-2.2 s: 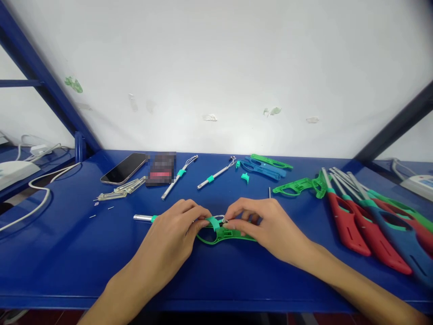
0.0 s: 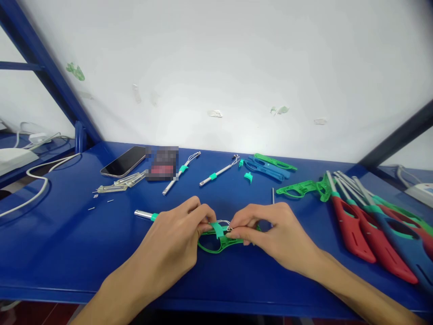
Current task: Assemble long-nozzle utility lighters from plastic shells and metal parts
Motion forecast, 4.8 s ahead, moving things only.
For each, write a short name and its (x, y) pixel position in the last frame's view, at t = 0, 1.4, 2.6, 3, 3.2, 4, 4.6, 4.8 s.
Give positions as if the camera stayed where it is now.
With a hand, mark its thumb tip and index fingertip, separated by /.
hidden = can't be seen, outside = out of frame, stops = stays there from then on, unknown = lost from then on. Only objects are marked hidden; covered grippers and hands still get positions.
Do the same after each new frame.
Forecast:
metal nozzle tube with teal collar and wires: (154, 217) (155, 219) (160, 217) (159, 217) (159, 216) (166, 217) (188, 223) (174, 221)
teal plastic trigger: (219, 230) (221, 234) (219, 236) (218, 236) stops
left hand: (198, 219)/(210, 229) (199, 221)/(214, 231) (195, 227)/(221, 232) (193, 227)/(216, 232) (191, 227)/(213, 235) (211, 236)/(216, 240) (196, 222)/(207, 218) (183, 222)/(190, 219)
right hand: (226, 231)/(229, 233) (242, 227)/(241, 246) (227, 242)/(225, 238) (227, 243)/(224, 240) (228, 244)/(223, 240) (239, 239)/(221, 236) (232, 245)/(234, 248) (231, 245)/(235, 247)

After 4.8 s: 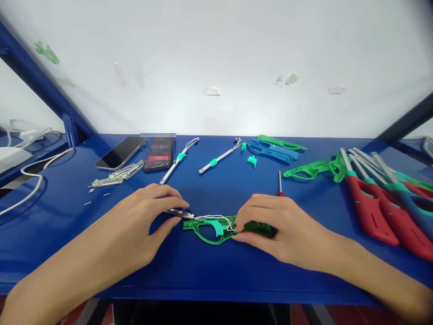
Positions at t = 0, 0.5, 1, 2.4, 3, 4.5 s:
green lighter shell half: (227, 229) (229, 229) (230, 228) (231, 220) (228, 222) (233, 221)
metal nozzle tube with teal collar and wires: (172, 212) (163, 224) hidden (195, 220) (192, 219) (154, 226)
green ribbed lighter shell half: (306, 171) (306, 171) (306, 171) (306, 171) (306, 171) (305, 180)
left hand: (182, 212)/(189, 209) (178, 219)/(186, 231) unknown
right hand: (235, 234)/(239, 235) (236, 234)/(239, 234) (234, 232)/(239, 234) (231, 230)/(225, 212) (229, 230)/(221, 214) (277, 152)/(278, 141)

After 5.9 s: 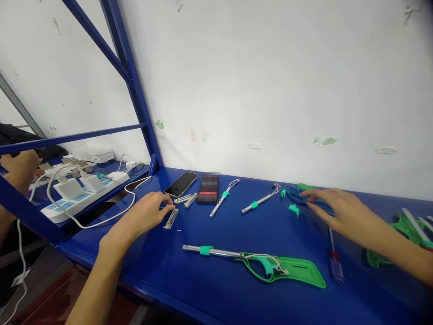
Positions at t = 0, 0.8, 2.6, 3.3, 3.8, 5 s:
clear gas reservoir with valve: (172, 218) (179, 196) (271, 240) (274, 248) (280, 238) (275, 242)
tiny translucent tube: hidden hidden (174, 196) (259, 231) (260, 227) (265, 238)
left hand: (174, 206)/(173, 204) (188, 195)/(189, 194) (176, 193)/(172, 199) (260, 233)/(263, 229) (258, 227)/(261, 230) (264, 233)/(257, 239)
right hand: (308, 203)/(300, 198) (303, 204)/(295, 200) (275, 245)/(266, 236) (280, 251)/(272, 242) (282, 243)/(275, 230) (284, 242)/(273, 233)

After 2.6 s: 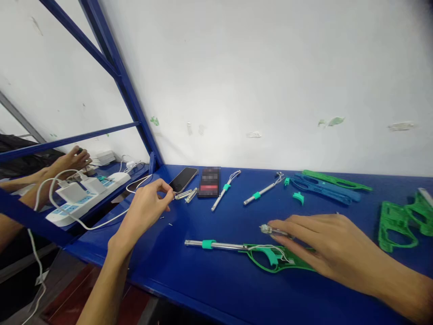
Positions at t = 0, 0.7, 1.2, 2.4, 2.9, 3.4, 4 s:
clear gas reservoir with valve: (275, 231) (278, 240) (283, 229) (279, 233) (280, 234) (276, 237) (272, 239)
tiny translucent tube: (174, 193) (261, 223) (262, 219) (267, 230) (269, 231) (268, 236) (269, 239)
left hand: (175, 189)/(172, 196) (261, 225)/(265, 221) (259, 219)/(263, 222) (266, 225)/(259, 232) (266, 224)/(250, 230) (263, 227)/(249, 230) (269, 231)/(250, 237)
right hand: (278, 236)/(269, 228) (284, 243)/(276, 233) (286, 234)/(278, 221) (287, 233)/(276, 224) (289, 233)/(276, 220) (290, 232)/(276, 222) (285, 236)/(273, 226)

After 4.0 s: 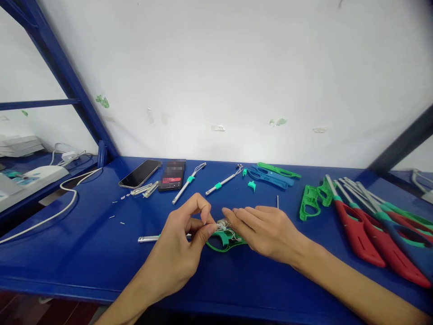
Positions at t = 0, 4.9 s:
green lighter shell half: (233, 240) (240, 229)
clear gas reservoir with valve: (224, 225) (258, 236)
left hand: (218, 217)/(200, 226) (226, 216)/(228, 228)
right hand: (233, 220)/(225, 213) (269, 240)/(257, 237)

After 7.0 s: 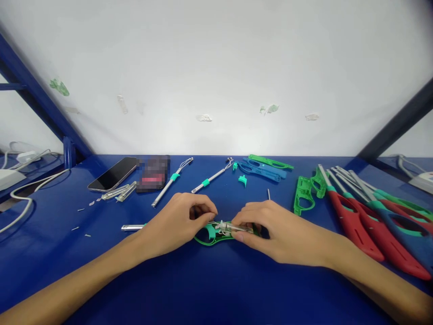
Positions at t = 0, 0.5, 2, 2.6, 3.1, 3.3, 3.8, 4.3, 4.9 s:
clear gas reservoir with valve: (233, 228) (234, 213) (232, 216) stops
right hand: (234, 232)/(233, 241) (235, 215)/(230, 216) (237, 216)/(224, 214) stops

